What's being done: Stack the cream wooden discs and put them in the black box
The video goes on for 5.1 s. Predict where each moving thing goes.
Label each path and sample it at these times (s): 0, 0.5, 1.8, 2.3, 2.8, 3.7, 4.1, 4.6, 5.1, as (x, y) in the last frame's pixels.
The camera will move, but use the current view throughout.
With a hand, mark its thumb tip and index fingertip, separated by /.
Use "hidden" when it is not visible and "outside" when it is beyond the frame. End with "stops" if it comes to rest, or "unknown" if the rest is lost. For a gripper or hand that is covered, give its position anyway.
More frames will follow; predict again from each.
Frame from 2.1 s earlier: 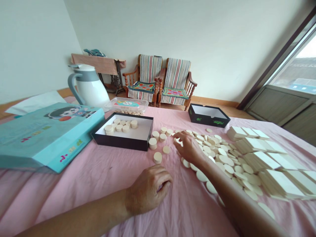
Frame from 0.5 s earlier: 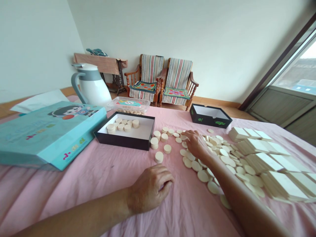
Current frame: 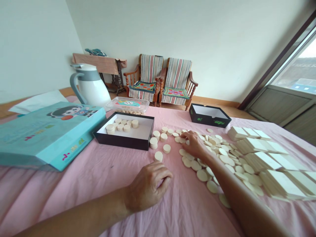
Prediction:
cream wooden disc: (182, 140) (181, 145) (167, 147) (167, 147) (167, 147) hidden hidden hidden hidden
cream wooden disc: hidden hidden hidden (191, 157) (174, 145) (167, 146) (167, 146) hidden hidden
cream wooden disc: hidden hidden (187, 163) (187, 163) (187, 163) (187, 162) (181, 152) (167, 146) (168, 146)
left hand: (167, 177)/(171, 182) (154, 170)/(160, 176) (156, 179)/(164, 184) stops
right hand: (186, 144)/(181, 139) (183, 147)/(179, 143) (183, 145)/(181, 146) (196, 159)/(190, 156) (177, 148)/(175, 145) (193, 166)/(185, 160) (183, 157)/(179, 153) (173, 148)/(164, 142) (180, 146)/(172, 142)

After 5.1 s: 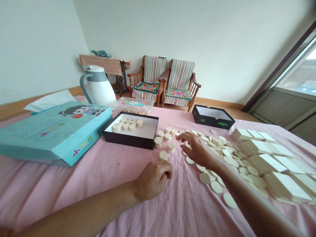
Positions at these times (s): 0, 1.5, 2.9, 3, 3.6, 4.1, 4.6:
left hand: (161, 177)/(169, 182) (172, 149)/(173, 150) (163, 138)/(167, 138) (161, 137)/(165, 137) (159, 141)/(161, 142) (156, 141)/(164, 144) (158, 142)/(163, 143)
right hand: (184, 146)/(177, 142) (203, 155)/(199, 155) stops

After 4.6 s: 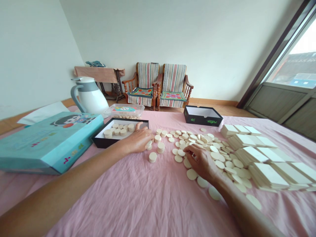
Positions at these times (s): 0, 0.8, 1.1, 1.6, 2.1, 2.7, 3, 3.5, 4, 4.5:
cream wooden disc: hidden hidden hidden hidden hidden hidden hidden (196, 147) (193, 144) (188, 145)
pile of cream wooden discs: (212, 157) (212, 157) (208, 159) (204, 158) (198, 156) (196, 157) (196, 157) (194, 153) stops
left hand: (146, 144)/(151, 145) (169, 171)/(167, 173) (169, 181)/(170, 184) (167, 182)/(168, 185) (167, 182)/(168, 185) (166, 181)/(168, 185) (166, 180)/(168, 185) (163, 176)/(165, 181) stops
right hand: (189, 154)/(185, 154) (191, 151)/(186, 150) (202, 146)/(203, 139) (202, 149)/(206, 139) (189, 149)/(183, 141) (206, 148)/(198, 140) (200, 146)/(193, 137) (196, 147)/(195, 143) (192, 145)/(194, 143) (188, 147)/(186, 146)

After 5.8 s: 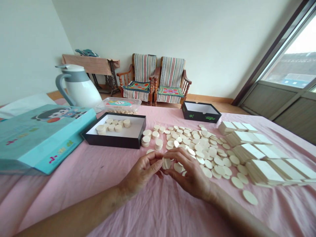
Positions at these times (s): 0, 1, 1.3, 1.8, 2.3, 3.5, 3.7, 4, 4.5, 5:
cream wooden disc: (166, 164) (161, 160) (157, 157) (157, 157) (155, 156) (157, 157) (158, 157) (161, 161) stops
cream wooden disc: hidden hidden hidden hidden hidden hidden hidden hidden (191, 151) (174, 148)
left hand: (164, 161)/(168, 159) (136, 140)/(140, 143) (136, 141)/(141, 144) (150, 154)/(153, 152) (150, 154)/(153, 155) (149, 154)/(153, 149) (149, 153)/(152, 149) (149, 154)/(153, 149) (148, 153)/(151, 149) (146, 152)/(150, 148)
right hand: (170, 170)/(164, 158) (163, 163)/(161, 157) (159, 161)/(158, 155) (162, 152)/(159, 154) (158, 154)/(156, 155) (156, 160)/(157, 155) (161, 160)/(158, 155) (163, 166)/(158, 158) (199, 152)/(193, 147) (177, 152)/(174, 148)

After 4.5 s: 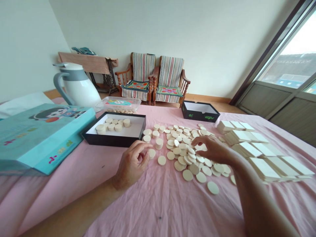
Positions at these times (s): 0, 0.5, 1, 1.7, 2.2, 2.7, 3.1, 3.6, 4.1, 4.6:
cream wooden disc: (192, 150) (175, 147) (163, 158) (162, 159) hidden hidden hidden hidden hidden hidden
small stack of cream wooden discs: hidden hidden hidden hidden (165, 158) (163, 159) (162, 159) (162, 160) (171, 119) (163, 121)
right hand: (199, 151)/(193, 146) (178, 151)/(175, 147) (166, 160)/(165, 155) (180, 154)/(177, 150) (166, 160)/(167, 157) (157, 162)/(169, 157) (160, 165)/(160, 155) (164, 164)/(161, 157) (171, 121)/(170, 116) (163, 124)/(161, 119)

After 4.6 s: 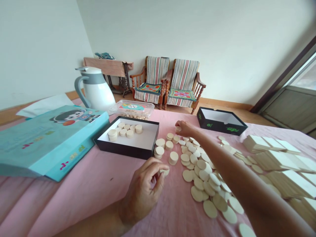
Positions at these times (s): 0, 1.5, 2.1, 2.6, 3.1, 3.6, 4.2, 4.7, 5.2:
small stack of cream wooden discs: (178, 130) (193, 135) (188, 126) (188, 131) stops
pile of cream wooden discs: (208, 172) (208, 172) (208, 172) (208, 172) (215, 177) (222, 185) (217, 181) stops
right hand: (177, 132)/(176, 126) (197, 139)/(188, 135) (190, 131)/(185, 128) (216, 131)/(214, 133) (212, 149)/(209, 143) (228, 165)/(220, 162) (197, 139)/(186, 134) (212, 146)/(203, 147) (204, 154)/(197, 150)

